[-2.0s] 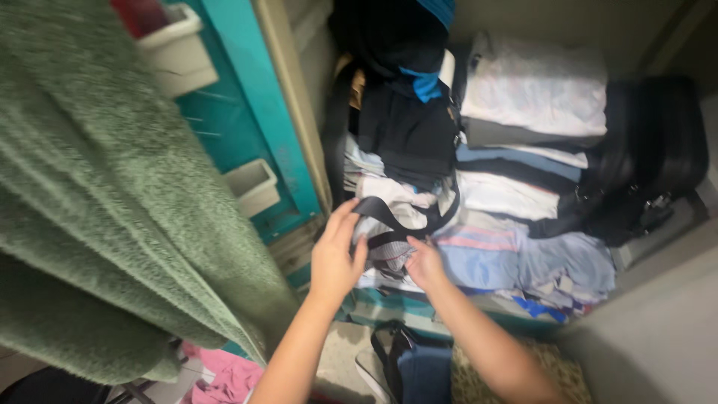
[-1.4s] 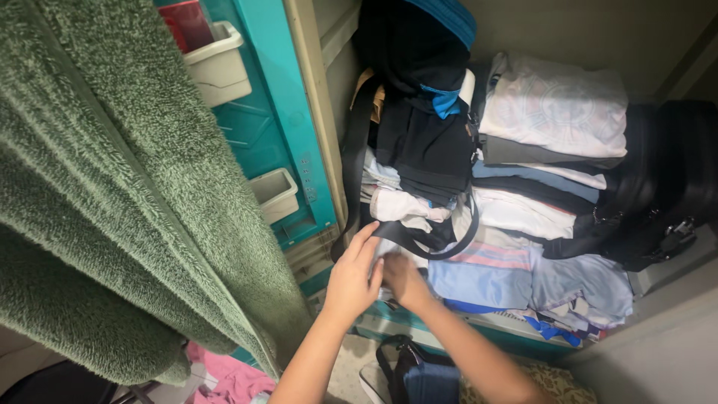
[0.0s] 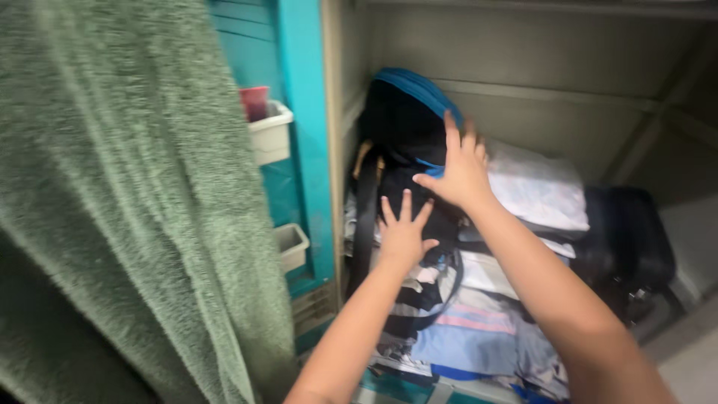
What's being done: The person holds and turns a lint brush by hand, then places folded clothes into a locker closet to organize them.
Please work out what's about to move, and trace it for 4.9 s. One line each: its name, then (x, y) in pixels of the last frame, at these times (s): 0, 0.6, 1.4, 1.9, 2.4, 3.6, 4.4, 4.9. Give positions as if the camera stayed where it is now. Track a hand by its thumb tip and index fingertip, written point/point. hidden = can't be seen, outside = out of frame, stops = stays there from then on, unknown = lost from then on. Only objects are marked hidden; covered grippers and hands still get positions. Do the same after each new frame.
black shorts with blue waistband: (417, 140) (417, 140) (426, 145) (363, 220) (448, 383) (569, 390) (578, 390) (503, 359)
small black shoulder bag: (393, 118) (445, 165) (477, 140) (518, 177) outside outside stops
left hand: (435, 245)/(431, 198) (451, 250)/(443, 207) (477, 233)/(450, 212) (363, 202)/(379, 193) (463, 336)/(471, 312) outside/(524, 352) (516, 379)/(525, 368) (414, 255)/(435, 234)
right hand: (416, 176)/(447, 111) (415, 217)/(408, 208) (482, 117)/(503, 97) (593, 181)/(640, 160) outside (590, 360)/(581, 338) (622, 353)/(623, 319) outside

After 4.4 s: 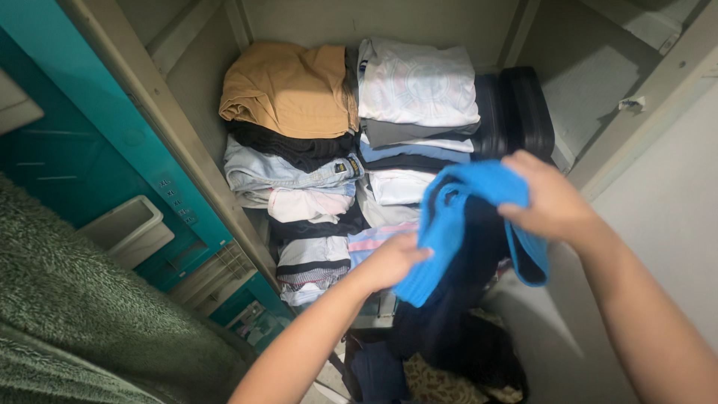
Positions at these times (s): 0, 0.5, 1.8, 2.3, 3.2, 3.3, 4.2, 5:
black shorts with blue waistband: (471, 247) (404, 239) (319, 232) (380, 218) (423, 214) (413, 150) (288, 65) (246, 84)
small black shoulder bag: (488, 353) (488, 353) (488, 353) (488, 353) (488, 353) (488, 353) hidden (422, 287)
left hand: (432, 261)/(438, 251) (307, 172)/(325, 148) (406, 312)/(383, 284) (326, 252)/(349, 232) (300, 245)/(349, 217) (288, 175)/(334, 154) (298, 94)/(267, 73) (387, 300)/(378, 273)
right hand: (500, 210)/(498, 184) (578, 196)/(582, 158) (328, 207)/(299, 141) (420, 189)/(420, 128) (491, 195)/(476, 185) (483, 125)/(471, 112) (299, 93)/(311, 61) (433, 288)/(461, 271)

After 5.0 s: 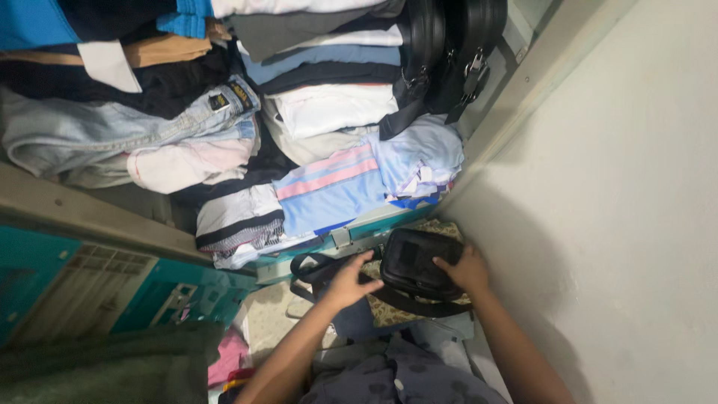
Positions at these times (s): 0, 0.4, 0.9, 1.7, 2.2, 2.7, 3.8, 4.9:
small black shoulder bag: (422, 263) (425, 290) (470, 330) (478, 282) (396, 323) (430, 302) (300, 19) outside
left hand: (381, 283)/(371, 251) (376, 323)/(365, 261) (387, 359)/(386, 271) (353, 369)/(366, 352) (405, 382)/(413, 364) (406, 347)/(428, 352) (314, 135)/(307, 106) (309, 131)/(290, 89)
right hand: (435, 263)/(467, 242) (441, 292)/(474, 266) (530, 316)/(527, 287) (554, 268)/(511, 245) (467, 312)/(423, 312) (480, 290)/(445, 292) (350, 18)/(338, 4) (286, 197)/(247, 207)

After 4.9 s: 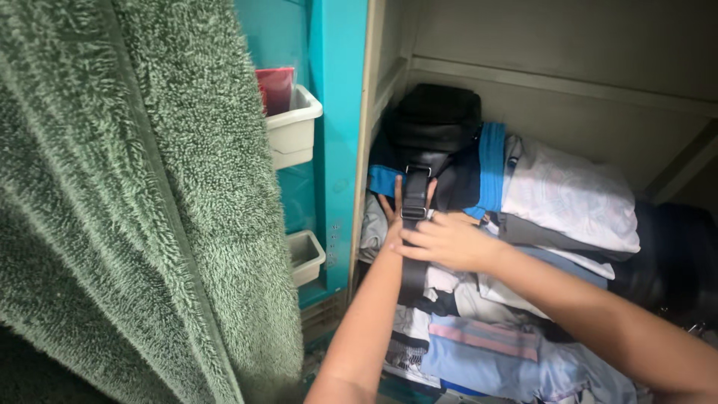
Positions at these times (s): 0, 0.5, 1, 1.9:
left hand: (437, 219)/(434, 187) (456, 236)/(432, 183) (457, 236)/(431, 182) (447, 231)/(426, 181)
right hand: (432, 251)/(405, 246) (475, 202)/(469, 193) (456, 152)/(452, 145) (445, 141)/(459, 120)

